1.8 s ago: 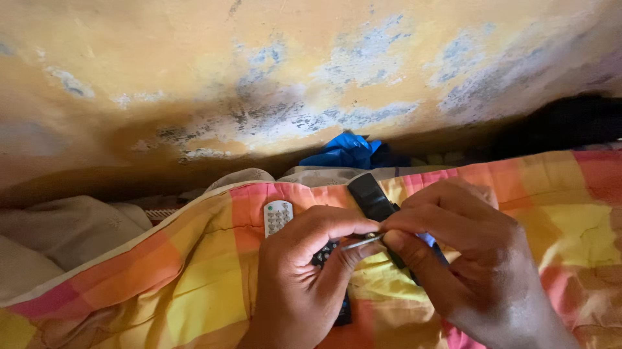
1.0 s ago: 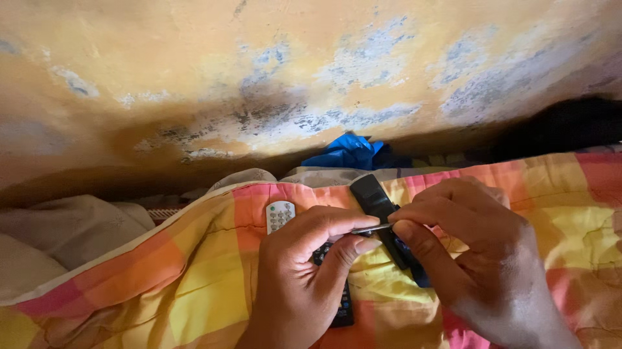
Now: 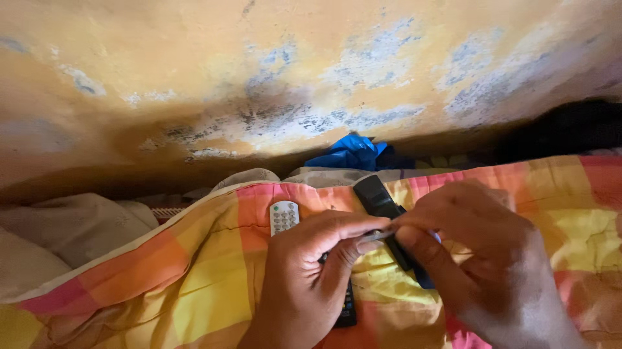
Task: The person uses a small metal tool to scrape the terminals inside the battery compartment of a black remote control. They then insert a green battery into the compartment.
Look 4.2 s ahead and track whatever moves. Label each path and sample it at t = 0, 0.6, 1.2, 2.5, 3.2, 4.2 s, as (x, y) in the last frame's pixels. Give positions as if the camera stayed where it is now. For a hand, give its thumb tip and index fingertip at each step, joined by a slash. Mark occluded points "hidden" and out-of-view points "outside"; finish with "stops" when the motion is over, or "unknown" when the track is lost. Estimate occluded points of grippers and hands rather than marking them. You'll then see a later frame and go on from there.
green battery: (372, 235) (370, 235) (373, 243) (376, 220) (371, 227) (370, 227)
small metal tool with orange handle: (381, 235) (380, 236) (378, 241) (381, 210) (385, 229) (397, 223)
left hand: (366, 235)/(378, 220) (365, 236)/(373, 223) (369, 241)/(373, 228) (363, 229)/(375, 202) (368, 233)/(375, 219) (365, 232)/(373, 216)
right hand: (405, 233)/(410, 221) (403, 236)/(405, 222) (405, 239)/(406, 224) (401, 227)/(397, 217) (408, 237)/(402, 226) (422, 234)/(418, 225)

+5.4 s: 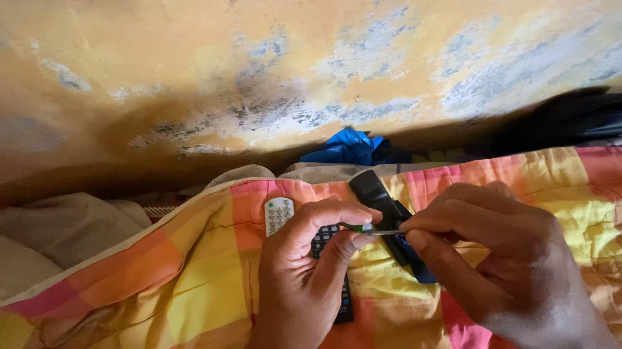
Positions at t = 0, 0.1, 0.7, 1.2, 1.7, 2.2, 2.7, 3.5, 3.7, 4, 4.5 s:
green battery: (363, 229) (361, 230) (368, 233) (371, 237) stops
left hand: (364, 231)/(364, 216) (361, 231)/(362, 218) (367, 234)/(368, 220) (369, 235)/(371, 227) (369, 237)/(372, 226) (369, 234)/(370, 224) (366, 235)/(367, 224) (365, 235)/(369, 224) (367, 235)/(372, 224) (365, 235)/(369, 224) (370, 237)/(374, 227)
right hand: (419, 239)/(417, 230) (417, 235)/(415, 226) (407, 250)/(404, 233) (404, 245)/(405, 229) (403, 251)/(403, 233) (417, 249)/(416, 232) (422, 246)/(422, 229) (422, 246)/(422, 233) stops

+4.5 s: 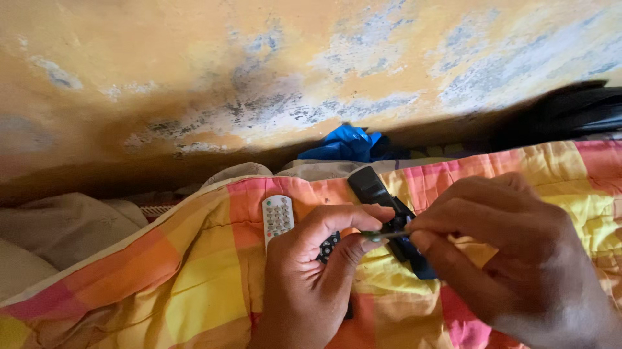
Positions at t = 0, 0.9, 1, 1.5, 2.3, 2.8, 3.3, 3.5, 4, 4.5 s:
green battery: (373, 237) (374, 234) (370, 231) (351, 216) (351, 215) (369, 225) (385, 236) (389, 241) (390, 242) (375, 233)
small metal tool with orange handle: (396, 235) (397, 239) (399, 230) (397, 240) (394, 257) stops
dark navy cloth: (422, 266) (422, 266) (422, 266) (422, 266) (426, 254) (425, 229) (407, 217) (410, 217) (409, 219) (416, 243)
left hand: (371, 234)/(374, 223) (369, 233)/(374, 223) (366, 232)/(368, 222) (356, 224)/(351, 207) (355, 219)/(350, 206) (370, 236)/(368, 219) (388, 242)/(382, 228) (396, 249)/(386, 230) (393, 245)/(393, 229) (375, 236)/(371, 225)
right hand: (420, 243)/(420, 231) (426, 243)/(426, 233) (428, 239)/(429, 230) (379, 214)/(384, 205) (408, 243)/(420, 211) (433, 219)/(425, 219) (425, 195)/(417, 182) (418, 189)/(420, 168) (407, 194)/(397, 183) (412, 239)/(404, 212)

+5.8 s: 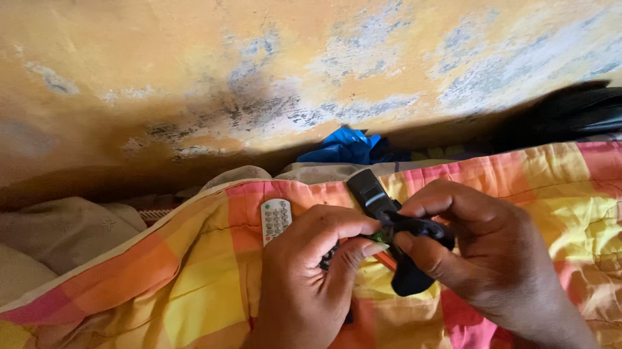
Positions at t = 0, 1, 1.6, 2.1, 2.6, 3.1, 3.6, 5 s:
green battery: (375, 237) (376, 242) (384, 239) (354, 209) (365, 220) (367, 222) (370, 228) (366, 223)
dark navy cloth: (413, 252) (411, 252) (406, 225) (394, 241) (396, 247) (396, 247) (396, 248) (392, 255)
left hand: (368, 238)/(365, 228) (376, 241)/(374, 233) (377, 246)/(374, 233) (337, 219)/(335, 212) (361, 233)/(365, 218) (359, 231)/(363, 215) (368, 237)/(374, 227) (360, 229)/(356, 217)
right hand: (404, 243)/(403, 224) (404, 254)/(404, 223) (405, 214)/(408, 190) (400, 215)/(395, 198) (390, 228)/(390, 211) (393, 228)/(394, 208) (391, 228)/(395, 210) (384, 225)/(383, 203)

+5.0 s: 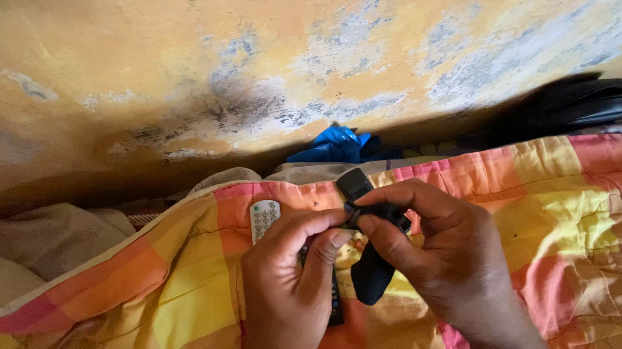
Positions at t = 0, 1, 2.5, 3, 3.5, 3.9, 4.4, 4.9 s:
green battery: (348, 223) (356, 224) (350, 230) (322, 203) (330, 207) (339, 224) (341, 232) (350, 232)
dark navy cloth: (375, 255) (370, 252) (389, 259) (356, 255) (368, 270) (379, 272) (368, 257) (374, 247)
left hand: (341, 230)/(337, 218) (348, 233)/(346, 219) (332, 241)/(341, 219) (328, 223)/(333, 209) (329, 220)/(326, 181) (336, 227)/(341, 193) (338, 227)/(344, 196) (342, 231)/(346, 198)
right hand: (367, 225)/(366, 203) (375, 212)/(368, 200) (371, 224)/(371, 209) (352, 229)/(349, 209) (358, 240)/(356, 223) (359, 242)/(356, 229) (360, 224)/(363, 208) (362, 216)/(361, 194)

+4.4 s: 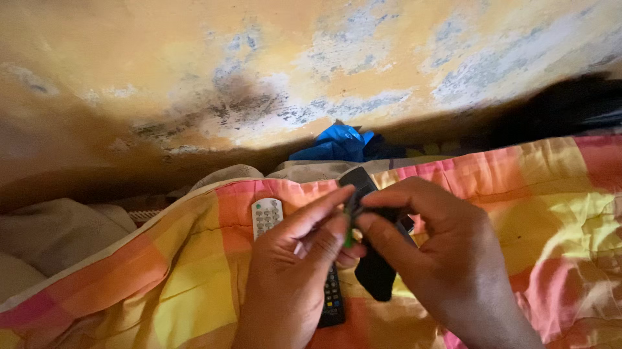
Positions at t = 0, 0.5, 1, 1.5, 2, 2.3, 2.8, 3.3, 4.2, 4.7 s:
green battery: (347, 229) (356, 230) (349, 221) (350, 212) (357, 214) (351, 214) (352, 214) (338, 195) (333, 212) (345, 217)
dark navy cloth: (374, 255) (381, 246) (380, 266) (370, 258) (381, 264) (380, 258) (376, 275) (369, 240) (370, 283) (371, 276)
left hand: (344, 225)/(351, 193) (349, 228)/(353, 196) (344, 228)/(346, 203) (353, 238)/(346, 194) (354, 240)/(354, 199) (352, 240)/(348, 195) (354, 241)/(353, 197) (338, 222)/(338, 173) (332, 227)/(334, 189) (346, 233)/(358, 200)
right hand: (367, 222)/(370, 206) (369, 213)/(368, 191) (371, 244)/(368, 224) (376, 240)/(372, 215) (379, 240)/(377, 218) (379, 244)/(373, 221) (373, 243)/(371, 217) (364, 222)/(364, 198) (362, 255)/(359, 233) (370, 240)/(368, 222)

